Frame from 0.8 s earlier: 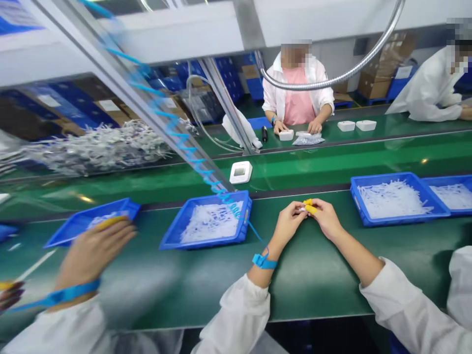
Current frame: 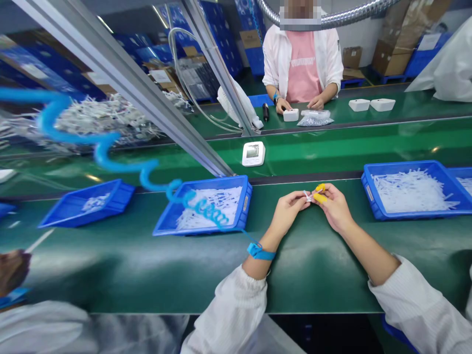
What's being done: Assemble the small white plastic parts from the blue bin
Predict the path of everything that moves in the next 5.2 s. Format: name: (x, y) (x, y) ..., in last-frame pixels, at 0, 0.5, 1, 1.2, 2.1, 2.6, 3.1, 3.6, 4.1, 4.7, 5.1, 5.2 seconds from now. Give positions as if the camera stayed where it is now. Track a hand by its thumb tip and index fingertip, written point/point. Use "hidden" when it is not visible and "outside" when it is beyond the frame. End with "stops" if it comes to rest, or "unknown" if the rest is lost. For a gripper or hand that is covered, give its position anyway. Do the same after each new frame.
small white plastic assembly: (309, 198) (309, 197) (308, 198) (309, 197) (306, 199) (306, 198) (304, 197) (303, 196) (290, 209) (158, 291) (64, 330) (57, 329)
left hand: (310, 198)/(310, 194) (312, 198)/(310, 194) (311, 199)/(310, 195) (312, 199)/(310, 195) (311, 201)/(309, 197) (309, 198)/(307, 194) (307, 197)/(305, 191) (305, 196)/(303, 193) (295, 210)/(294, 205) (198, 271)/(209, 267) (118, 300)/(137, 296) (107, 299)/(126, 296)
right hand: (313, 194)/(318, 191) (315, 194)/(320, 191) (311, 197)/(317, 194) (311, 196)/(319, 195) (308, 200)/(313, 196) (308, 200)/(309, 199) (315, 197)/(311, 195) (313, 195)/(311, 194) (298, 208)/(300, 207) (189, 274)/(208, 264) (132, 283)/(150, 278) (125, 281)/(141, 277)

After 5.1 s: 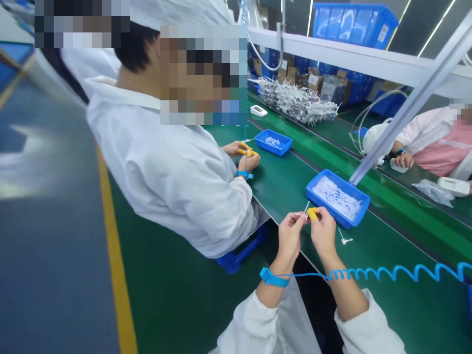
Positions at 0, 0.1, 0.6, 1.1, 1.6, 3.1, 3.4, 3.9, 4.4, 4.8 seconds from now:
small white plastic assembly: (304, 213) (301, 210) (294, 202) (298, 204) (303, 210) (294, 202) (293, 203) (300, 205) (303, 206) (320, 225)
left hand: (307, 215)/(302, 218) (303, 210)/(297, 213) (296, 203)/(295, 208) (299, 203)/(300, 206) (306, 212)/(307, 212) (294, 204)/(295, 203) (294, 204)/(295, 202) (301, 206)/(302, 206) (307, 208)/(304, 208) (322, 227)/(318, 225)
right hand: (309, 211)/(309, 214) (305, 207)/(305, 210) (315, 162)/(314, 161) (360, 208)/(359, 203) (383, 247)/(380, 243) (301, 182)/(305, 182) (311, 166)/(312, 169) (321, 195)/(321, 196) (326, 189)/(327, 188) (370, 230)/(368, 223)

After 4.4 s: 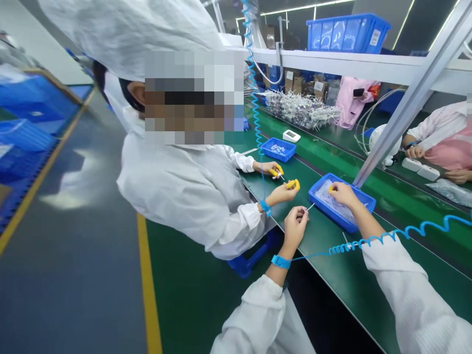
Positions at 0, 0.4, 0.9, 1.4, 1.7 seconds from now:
small white plastic assembly: (305, 210) (322, 229) (368, 262) (372, 267) (372, 267)
thin white plastic pin: hidden (373, 229) (380, 262) stops
left hand: (309, 211)/(307, 212) (324, 230)/(321, 229) (370, 265)/(364, 261) (372, 268)/(369, 264) (371, 269)/(370, 266)
right hand: (330, 192)/(331, 191) (373, 233)/(373, 227) (384, 268)/(381, 266) (379, 270)/(379, 270) (377, 269)/(378, 265)

